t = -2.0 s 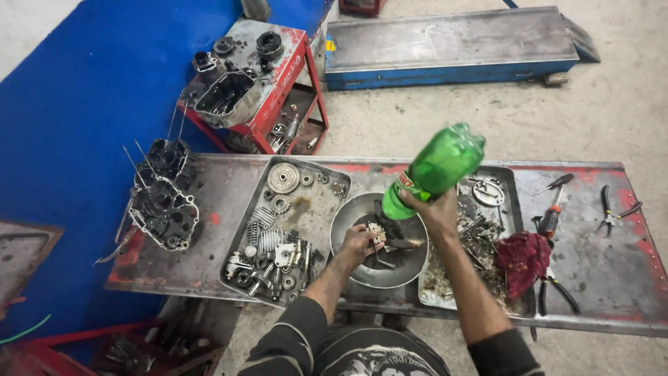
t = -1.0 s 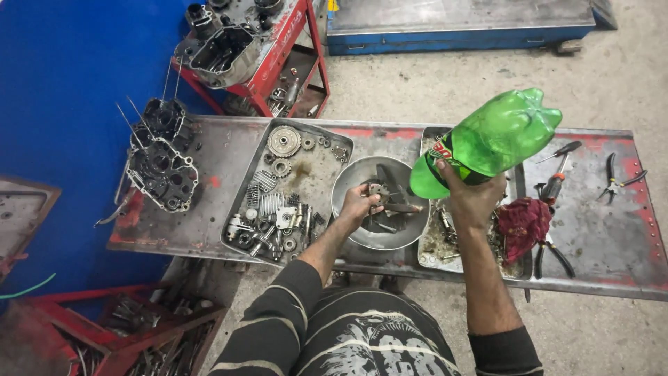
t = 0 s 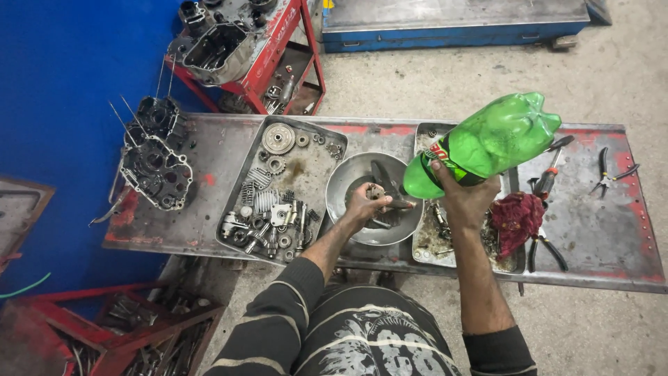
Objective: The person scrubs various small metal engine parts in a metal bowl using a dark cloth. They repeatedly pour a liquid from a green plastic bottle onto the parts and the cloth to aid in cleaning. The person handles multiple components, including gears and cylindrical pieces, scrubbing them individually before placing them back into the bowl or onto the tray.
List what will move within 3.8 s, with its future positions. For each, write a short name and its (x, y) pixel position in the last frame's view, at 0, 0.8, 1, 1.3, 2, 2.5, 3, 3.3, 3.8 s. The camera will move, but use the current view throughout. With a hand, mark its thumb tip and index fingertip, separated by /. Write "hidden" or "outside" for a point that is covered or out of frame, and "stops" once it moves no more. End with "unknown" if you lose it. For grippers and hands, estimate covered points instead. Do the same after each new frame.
green plastic bottle: (481, 144) (487, 145) (490, 145) (485, 143) (479, 149) (479, 140) (488, 138) (500, 146) (419, 145)
small toothed metal sprocket: (375, 192) (380, 198) (380, 200) (379, 199) (375, 193) (371, 197) (375, 195) (374, 190) (367, 168)
left hand: (392, 198)/(381, 191) (372, 180)/(389, 193) (365, 174)/(388, 190) (366, 171)/(388, 188) (375, 183)/(373, 181) (370, 180)/(380, 184) (370, 180)/(383, 188) (379, 199)/(382, 193) (368, 183)/(368, 173)
right hand: (431, 165)/(466, 146) (433, 160)/(471, 145) (438, 158)/(476, 145) (430, 160)/(466, 144) (428, 168)/(462, 149) (426, 161)/(459, 143) (435, 155)/(475, 138) (463, 149)/(490, 150) (431, 123)/(418, 135)

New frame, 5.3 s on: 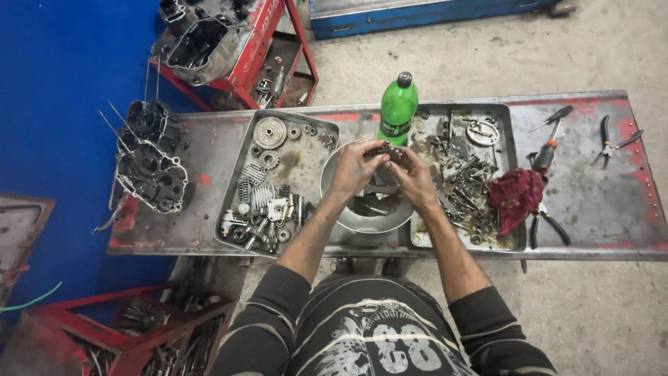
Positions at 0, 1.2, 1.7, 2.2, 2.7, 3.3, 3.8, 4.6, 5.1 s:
small toothed metal sprocket: (388, 153) (355, 190) (276, 207) (280, 196) stops
small metal engine parts: hidden hidden hidden hidden hidden hidden hidden (421, 172) (355, 193)
brush with red-tipped handle: (382, 189) (382, 189) (382, 189) (382, 189) (382, 189) (382, 189) (382, 189) (382, 189) (367, 181)
left hand: (386, 159)/(386, 145) (356, 194)/(354, 181) (275, 208)/(276, 214) (442, 204)/(450, 204) (455, 200)/(457, 196) (439, 188)/(438, 193) (438, 189)/(437, 193) (423, 172)/(424, 175) (359, 193)/(354, 194)
right hand: (385, 165)/(388, 147) (360, 199)/(359, 190) (324, 210)/(325, 204) (447, 199)/(450, 194) (468, 205)/(471, 198) (461, 207)/(467, 207) (458, 208)/(466, 207) (424, 181)/(424, 179) (365, 181)/(369, 170)

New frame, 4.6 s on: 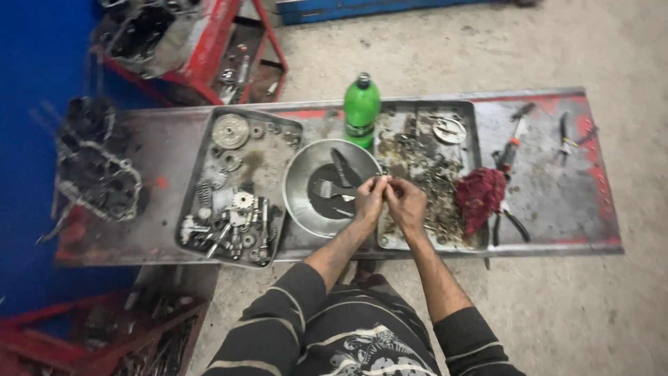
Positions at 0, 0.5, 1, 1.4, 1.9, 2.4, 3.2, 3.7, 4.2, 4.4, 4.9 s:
small metal engine parts: (384, 175) (320, 195) (314, 188) (317, 187) (314, 194) (320, 191) (319, 192) (325, 190) (329, 188) (327, 183) (328, 189)
brush with red-tipped handle: (341, 190) (329, 188) (319, 185) (320, 186) (319, 189) (328, 189) (340, 192) (354, 180) stops
left hand: (388, 175)/(389, 176) (324, 195)/(319, 195) (319, 189)/(316, 185) (315, 180)/(314, 177) (313, 193)/(313, 191) (317, 190)/(316, 188) (316, 189)/(318, 184) (323, 189)/(326, 184) (329, 183)/(328, 180) (330, 182)/(330, 181) (322, 179)/(323, 180)
right hand: (386, 186)/(387, 183) (326, 187)/(331, 174) (321, 193)/(322, 184) (324, 194)/(325, 182) (325, 195)/(325, 183) (330, 193)/(332, 182) (348, 192)/(345, 181) (366, 169)/(375, 154) (326, 185)/(326, 196) (330, 178)/(328, 191) (335, 175)/(338, 193)

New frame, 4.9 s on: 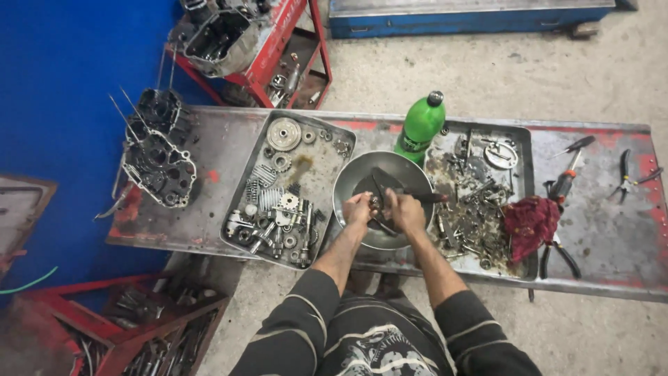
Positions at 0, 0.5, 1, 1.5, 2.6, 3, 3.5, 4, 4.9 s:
small metal engine parts: (375, 203) (363, 197) (380, 203) (376, 196) (379, 190) (381, 190) stops
left hand: (371, 192)/(370, 193) (353, 189)/(362, 189) (382, 194)/(381, 195) (376, 195)/(376, 189) (377, 190)/(380, 182) stops
right hand: (390, 189)/(389, 208) (391, 209)/(390, 207) (388, 202)/(389, 198) (389, 200)/(386, 200) (387, 193)/(379, 200) (388, 193)/(381, 196) (388, 189)/(383, 198) (391, 193)/(385, 200) (391, 191)/(389, 199)

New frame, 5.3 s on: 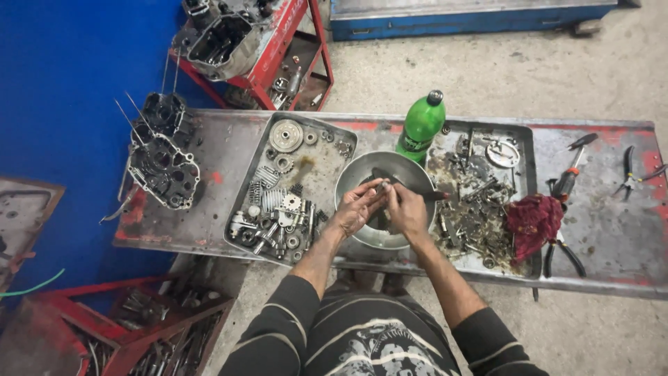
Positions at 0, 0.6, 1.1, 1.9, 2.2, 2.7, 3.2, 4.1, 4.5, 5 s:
small metal engine parts: (381, 187) (381, 189) (381, 189) (375, 191) (376, 194) (379, 196) (383, 194) (381, 214) (382, 208) (380, 205)
small dark scrubbing cloth: (388, 187) (387, 189) (385, 194) (382, 192) (384, 192) (388, 191) (397, 190) (404, 194) (395, 197) (390, 200)
left hand: (377, 190)/(381, 179) (377, 192)/(380, 181) (376, 191)/(380, 180) (376, 192)/(381, 181) (375, 199)/(378, 186) (379, 198)/(376, 187) (381, 199)/(385, 191) (385, 204)/(384, 204) (382, 200)/(382, 200) (380, 200)/(381, 201)
right hand: (390, 189)/(389, 197) (390, 190)/(386, 198) (384, 196)/(382, 204) (382, 196)/(383, 203) (391, 191)/(389, 198) (396, 193)/(391, 197) (390, 188)/(389, 191) (401, 189)/(402, 187) (389, 204)/(394, 211) (387, 204)/(391, 213)

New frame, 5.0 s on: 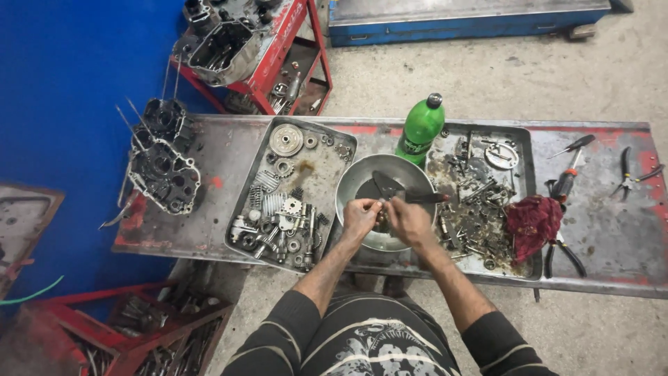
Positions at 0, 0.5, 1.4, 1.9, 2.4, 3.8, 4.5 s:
left hand: (381, 203)/(381, 203) (382, 206)/(382, 207) (383, 212)/(384, 214) stops
right hand: (387, 206)/(392, 215) (393, 195)/(389, 195) (387, 212)/(387, 216) (387, 210)/(386, 210) (393, 207)/(388, 213) stops

